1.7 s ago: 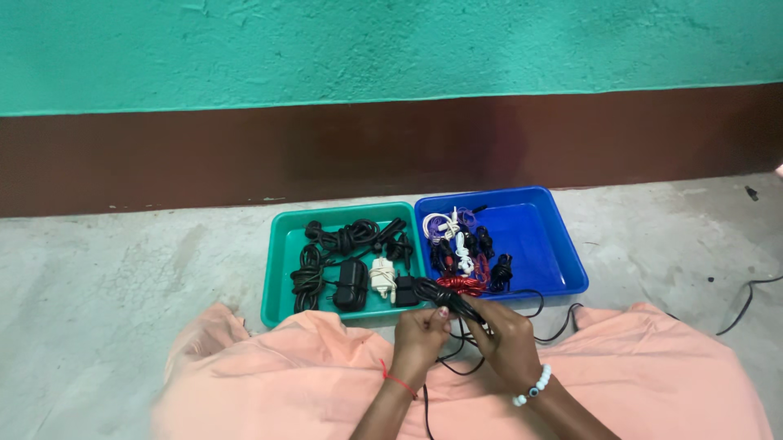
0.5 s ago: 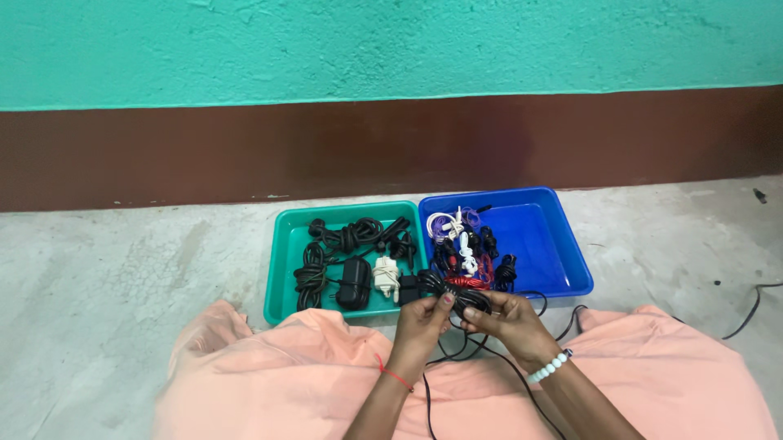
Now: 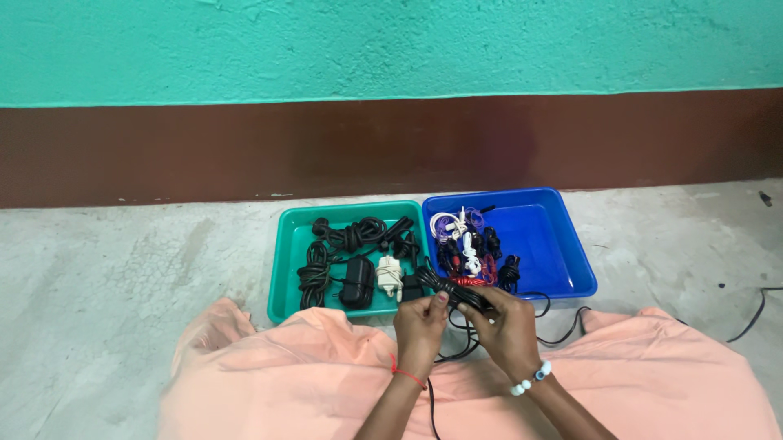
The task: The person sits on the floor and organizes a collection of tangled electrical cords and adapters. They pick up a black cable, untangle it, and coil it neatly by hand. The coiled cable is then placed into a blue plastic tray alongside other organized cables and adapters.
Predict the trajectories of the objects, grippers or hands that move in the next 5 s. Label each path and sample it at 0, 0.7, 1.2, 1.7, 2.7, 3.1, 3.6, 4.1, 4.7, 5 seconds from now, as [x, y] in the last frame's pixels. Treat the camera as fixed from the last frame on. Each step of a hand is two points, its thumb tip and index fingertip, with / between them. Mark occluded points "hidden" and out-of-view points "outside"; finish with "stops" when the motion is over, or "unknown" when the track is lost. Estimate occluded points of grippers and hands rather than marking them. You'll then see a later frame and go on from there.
black cable bundle: [455, 291] [444, 304] [451, 288] [450, 295] [448, 297] [450, 290] [439, 292] [435, 291] [446, 291] [447, 291]
right hand: [463, 306]/[466, 293] [469, 330]/[457, 299] [469, 308]/[463, 296] [468, 312]/[471, 288] [468, 310]/[457, 302] [463, 308]/[465, 295] [465, 311]/[455, 289] [446, 322]/[449, 282] [463, 307]/[461, 296] [459, 303]/[466, 287]

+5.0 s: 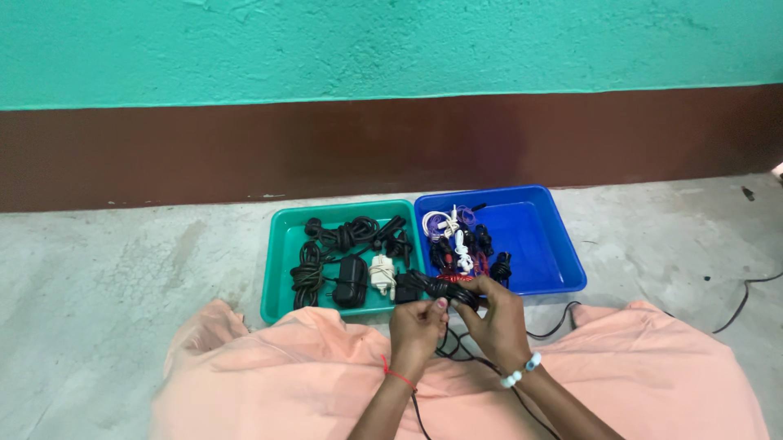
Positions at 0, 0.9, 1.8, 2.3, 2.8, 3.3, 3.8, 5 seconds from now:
black cable bundle: [443, 290] [456, 288] [484, 287] [486, 322] [484, 304] [493, 271] [491, 318] [516, 271]
left hand: [444, 297]/[449, 314] [461, 310]/[465, 329] [473, 324]/[471, 324] [470, 331]/[458, 328] [458, 316]/[466, 305] [482, 327]/[484, 327] [470, 329]/[462, 319] [470, 321]/[476, 330]
right hand: [455, 302]/[462, 285] [479, 303]/[455, 279] [491, 298]/[482, 276] [489, 328]/[475, 309] [497, 317]/[484, 291] [498, 284]/[501, 261] [495, 318]/[485, 303] [519, 281]/[523, 267]

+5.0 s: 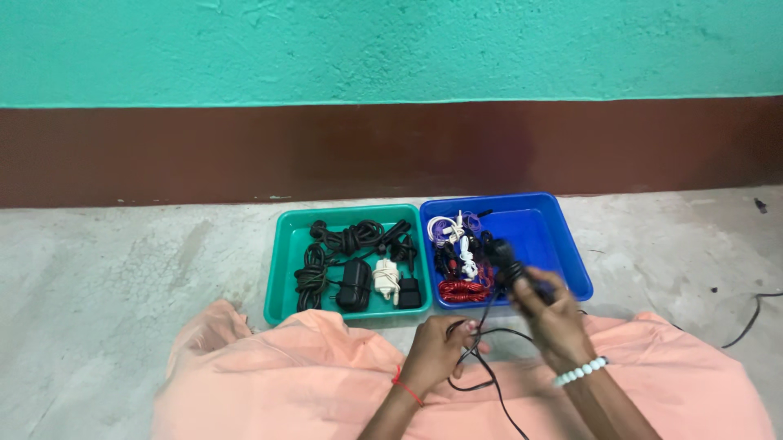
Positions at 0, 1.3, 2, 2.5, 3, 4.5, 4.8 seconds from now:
black cable bundle: [519, 276] [502, 328] [485, 304] [477, 315] [485, 338] [480, 335] [483, 294]
left hand: [471, 325]/[477, 334] [479, 343]/[476, 341] [463, 318]/[469, 322] [472, 338]/[466, 335] [474, 319]/[474, 318] [468, 313]/[471, 314] [471, 313]/[476, 320]
right hand: [522, 286]/[526, 272] [495, 340]/[485, 314] [496, 316]/[494, 291] [483, 322]/[483, 298] [499, 346]/[488, 323] [493, 342]/[483, 322] [499, 303]/[493, 284]

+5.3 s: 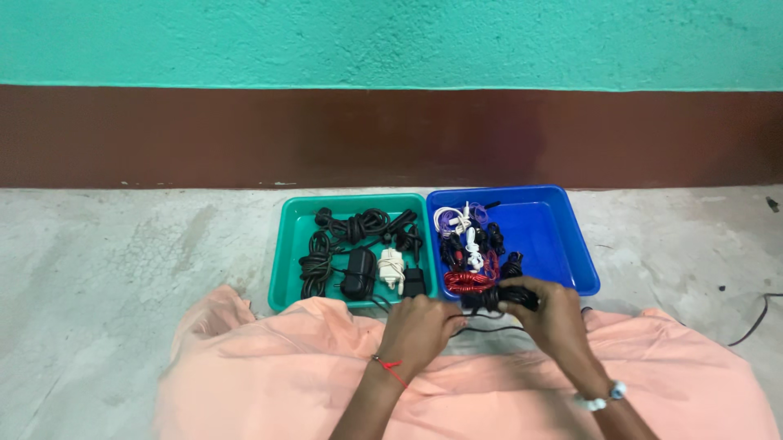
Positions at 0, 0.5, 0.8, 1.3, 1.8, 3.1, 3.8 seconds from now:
black cable bundle: [498, 298] [496, 314] [502, 272] [504, 326] [501, 303] [490, 313] [487, 295]
left hand: [466, 321]/[458, 320] [467, 303]/[476, 297] [479, 320]/[484, 331] [485, 326]/[467, 319] [477, 296]/[477, 305] [473, 301]/[486, 283] [483, 303]/[484, 295]
right hand: [500, 303]/[502, 280] [509, 318]/[499, 300] [512, 282]/[515, 262] [508, 330]/[501, 306] [519, 308]/[508, 290] [511, 315]/[500, 303] [498, 311]/[481, 310]

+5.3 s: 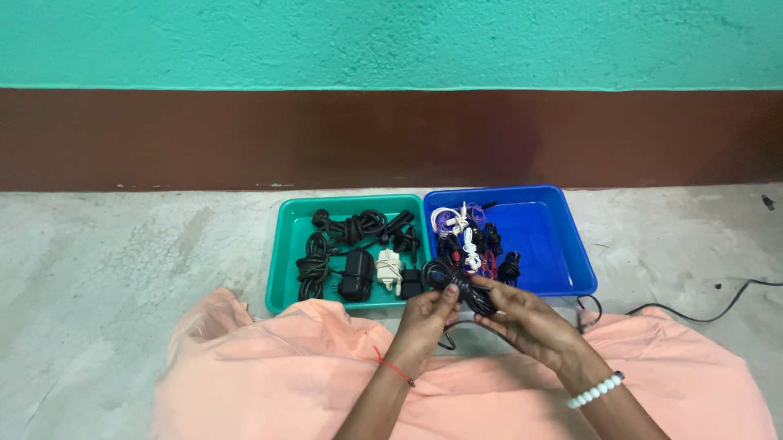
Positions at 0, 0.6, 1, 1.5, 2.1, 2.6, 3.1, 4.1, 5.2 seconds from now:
black cable bundle: [460, 288] [485, 280] [499, 275] [508, 338] [478, 335] [481, 315] [477, 289] [462, 298] [464, 283]
left hand: [455, 288]/[459, 310] [475, 303]/[483, 315] [460, 306]/[460, 304] [478, 312]/[482, 311] [466, 297]/[468, 299] [462, 306]/[469, 301] [465, 305]/[468, 312] [456, 286]/[463, 312] [454, 296]/[473, 311]
right hand: [495, 290]/[475, 285] [489, 290]/[490, 277] [504, 287]/[514, 264] [528, 339]/[508, 319] [497, 336]/[487, 337] [496, 321]/[485, 314] [484, 296]/[486, 278] [490, 319]/[473, 288] [481, 297]/[484, 270]

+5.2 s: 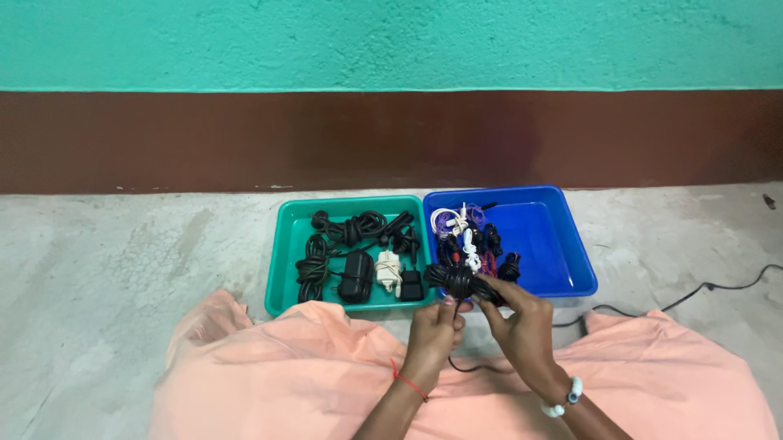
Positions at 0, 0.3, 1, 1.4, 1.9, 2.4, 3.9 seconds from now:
black cable bundle: [462, 284] [455, 289] [459, 286] [461, 278] [447, 291] [452, 285] [453, 285]
left hand: [452, 297]/[471, 312] [432, 281]/[462, 309] [460, 292]/[459, 313] [446, 288]/[454, 312] [443, 282]/[451, 306] [452, 287]/[452, 308] [456, 291]/[460, 301]
right hand: [479, 298]/[482, 271] [476, 306]/[470, 281] [481, 303]/[468, 304] [474, 296]/[479, 285] [472, 308]/[469, 293] [478, 304]/[470, 298] [484, 296]/[471, 302]

